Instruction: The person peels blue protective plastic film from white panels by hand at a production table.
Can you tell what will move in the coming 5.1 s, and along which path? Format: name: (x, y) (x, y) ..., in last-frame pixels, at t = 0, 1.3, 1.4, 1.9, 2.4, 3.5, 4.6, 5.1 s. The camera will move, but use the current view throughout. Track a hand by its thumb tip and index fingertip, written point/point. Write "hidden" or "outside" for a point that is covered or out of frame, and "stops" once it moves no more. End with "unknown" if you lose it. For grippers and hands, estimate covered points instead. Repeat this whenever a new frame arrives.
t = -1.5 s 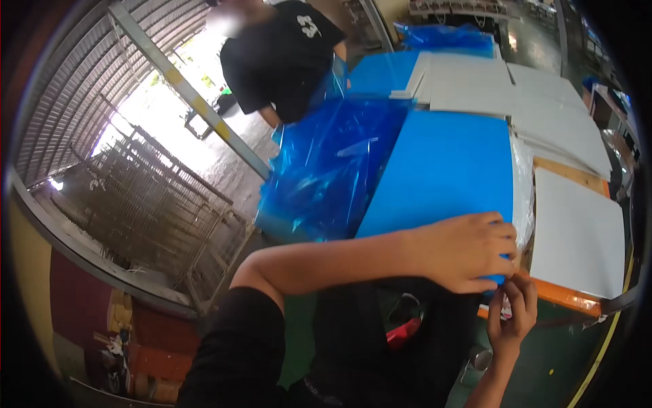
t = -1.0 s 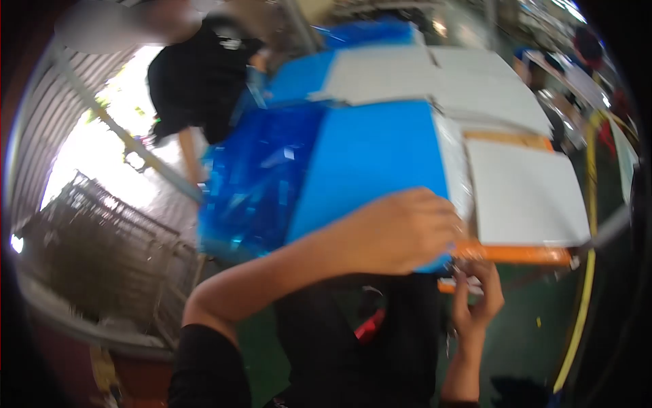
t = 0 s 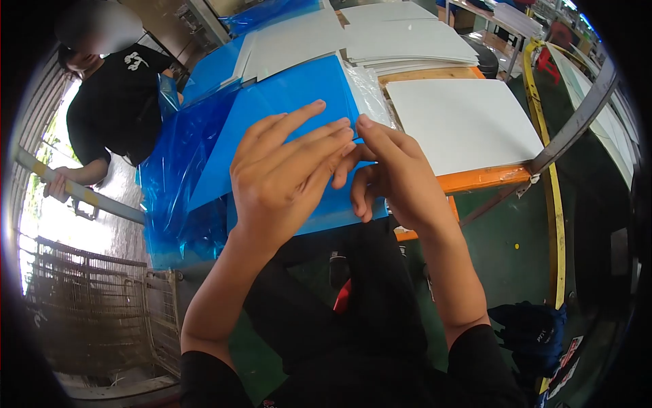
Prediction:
white panel: (285, 128) (304, 190) (304, 191) (296, 207) (293, 213) (293, 208) (290, 236) (230, 284)
blue plastic film: (285, 128) (310, 188) (310, 189) (311, 202) (311, 208) (311, 202) (361, 170) (342, 115)
left hand: (334, 146)/(343, 133) (389, 281)/(397, 277) (387, 307)/(393, 305) (321, 276)/(329, 264) (323, 278)/(329, 273) (313, 271)/(326, 264) (215, 317)/(222, 288) (173, 350)/(179, 355)
right hand: (365, 118)/(341, 150) (414, 208)/(400, 218) (411, 213)/(404, 227) (341, 275)/(333, 263) (321, 261)/(309, 256) (324, 267)/(312, 257) (421, 101)/(403, 111) (388, 5)/(378, 20)

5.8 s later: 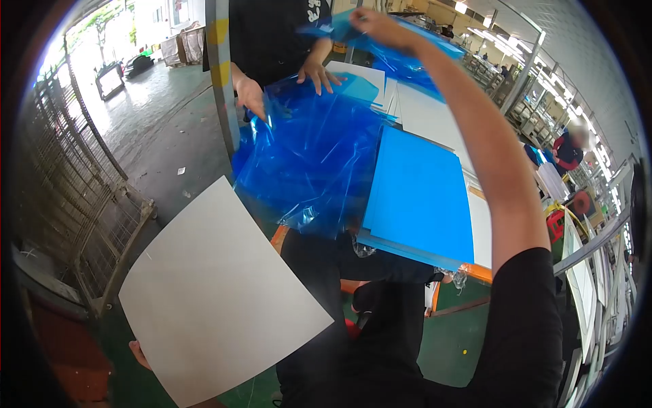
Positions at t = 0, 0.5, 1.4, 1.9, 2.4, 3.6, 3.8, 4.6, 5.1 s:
white panel: (219, 291) (219, 295) (225, 292) (233, 281) (424, 217) (505, 248) (504, 248) (502, 248) (499, 239)
blue plastic film: (372, 43) (302, 152) (302, 159) (314, 144) stops
left hand: (134, 340)/(142, 328) (136, 336)/(145, 339) (139, 333)/(149, 329) (157, 320)/(148, 318) (228, 273)/(262, 257) (480, 267)/(472, 249) (481, 264)/(472, 248) (481, 261)/(470, 247) (457, 307)/(463, 290)
right hand: (350, 20)/(349, 20) (288, 109)/(289, 110) (304, 137)/(295, 105) (329, 127)/(338, 125) (477, 283)/(459, 267) (513, 271)/(506, 270) (513, 271)/(508, 272) (509, 272)/(505, 277) (498, 284)/(495, 287)

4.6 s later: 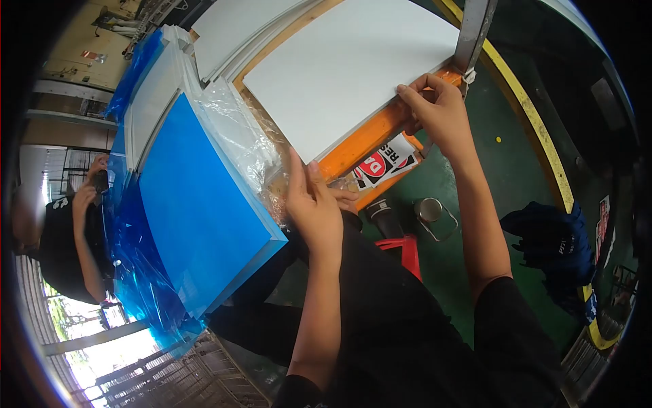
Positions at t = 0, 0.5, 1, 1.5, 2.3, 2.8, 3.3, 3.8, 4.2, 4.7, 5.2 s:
white panel: (348, 69) (324, 69) stops
white panel: (199, 206) (199, 206) (188, 211) (201, 219) (181, 245) (230, 267) (211, 303) (198, 350) (192, 378) (190, 368) (176, 274)
blue plastic film: (199, 206) (199, 206) (187, 212) (201, 220) (162, 230) (261, 189) (292, 130) (182, 231) (140, 284) stops
left hand: (316, 160)/(296, 148) (356, 257)/(340, 228) (207, 316)/(201, 313) (221, 303)/(234, 286) (185, 321)/(172, 294) (185, 356)/(173, 335) (189, 380)/(179, 367) unknown
right hand: (402, 87)/(408, 98) (367, 186)/(372, 189) (229, 301)/(216, 300) (224, 295)/(212, 292) (166, 289)/(156, 294) (162, 108)/(167, 110) outside unknown

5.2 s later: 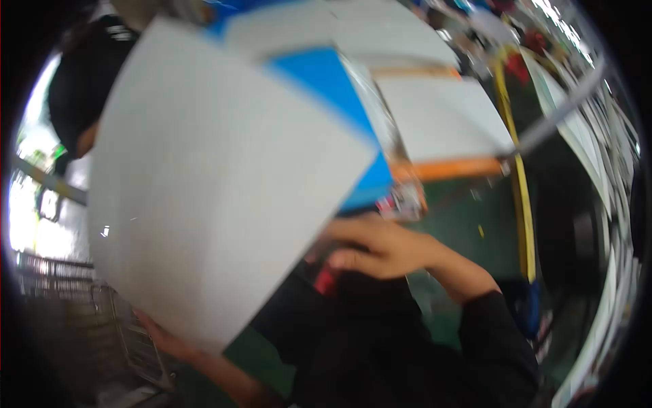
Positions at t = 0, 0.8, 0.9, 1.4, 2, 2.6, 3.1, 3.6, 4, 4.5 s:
white panel: (219, 178) (447, 115) (448, 110) (455, 115) (449, 119) (447, 120) stops
white panel: (331, 97) (331, 97) (331, 97) (331, 97) (331, 97) (331, 97) (331, 97) (331, 97) (303, 161) (309, 166)
blue plastic film: (331, 97) (331, 97) (331, 97) (331, 97) (331, 97) (331, 97) (331, 97) (331, 97) (303, 161) (309, 166)
left hand: (142, 317)/(147, 291) (436, 109)/(430, 106) (435, 109)/(426, 109) (424, 159)/(402, 133) (422, 162)/(405, 131) (419, 161)/(400, 131) (429, 202)/(426, 170) (286, 208)/(290, 193) (287, 199)/(294, 180) (288, 200)/(293, 185)
right hand: (334, 264)/(303, 239) (507, 154)/(497, 146) (504, 152)/(495, 146) (482, 142)/(479, 141) (476, 149)/(474, 157) (470, 153)/(473, 165) (460, 175)/(454, 185) (321, 201)/(314, 192) (335, 197)/(329, 185) (332, 201)/(327, 189)

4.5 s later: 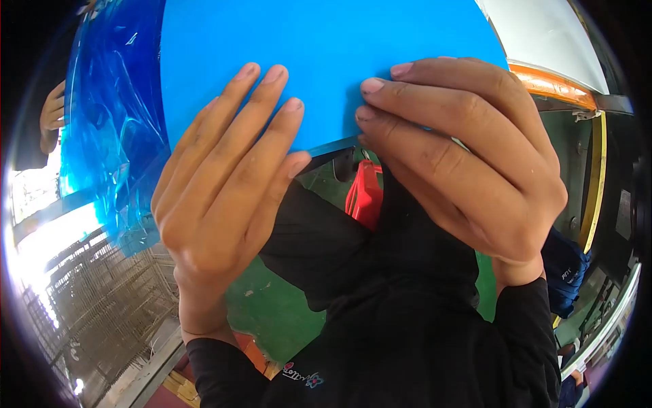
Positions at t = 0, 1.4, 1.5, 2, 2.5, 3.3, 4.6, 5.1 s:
white panel: (321, 51) (375, 162) (369, 148) outside outside outside (253, 9) (240, 152)
blue plastic film: (321, 51) (375, 161) (369, 148) outside outside outside outside hidden
left hand: (281, 136)/(287, 101) (366, 198)/(364, 192) (361, 198)/(360, 191) (364, 224)/(377, 169) (356, 170)/(356, 146) (300, 179)/(292, 155) (263, 206)/(328, 124) (191, 294)/(176, 267)
right hand: (387, 133)/(378, 113) (387, 181)/(389, 173) (375, 177)/(377, 170) (355, 183)/(356, 171) (359, 189)/(358, 177) (359, 240)/(358, 228) unknown

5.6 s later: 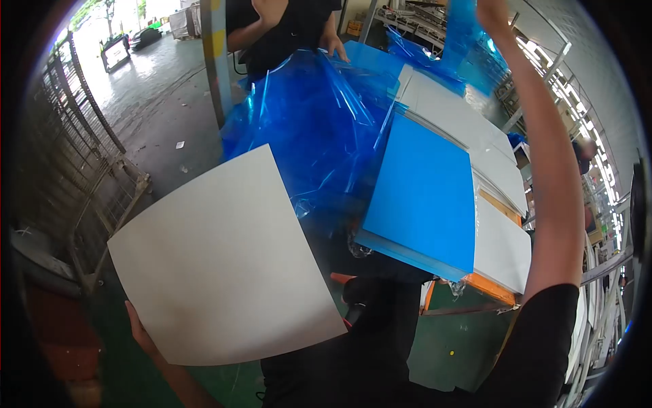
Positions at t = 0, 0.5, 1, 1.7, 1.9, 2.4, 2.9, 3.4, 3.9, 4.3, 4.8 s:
white panel: (224, 265) (210, 268) (265, 243) (508, 235) (510, 232) (507, 255) (505, 255) (507, 256) (507, 257) (510, 255) (503, 246)
blue plastic film: (474, 46) (303, 129) (335, 136) stops
left hand: (129, 301)/(146, 286) (122, 313)/(135, 294) (134, 302)/(149, 279) (492, 253)/(488, 228) (496, 296)/(490, 275) (481, 284)/(477, 261) (474, 281)/(476, 261) (475, 276)/(474, 261) (477, 271)/(476, 261) (476, 273)/(478, 262) (466, 301)/(476, 280)
right hand: outside (297, 103)/(291, 93) (370, 224)/(359, 200) (526, 283)/(522, 276) (524, 277)/(520, 274) (515, 283)/(511, 282) (510, 284)/(506, 291) (500, 286)/(507, 281) (501, 285)/(505, 283) (500, 286)/(506, 285) (500, 285)/(511, 284)

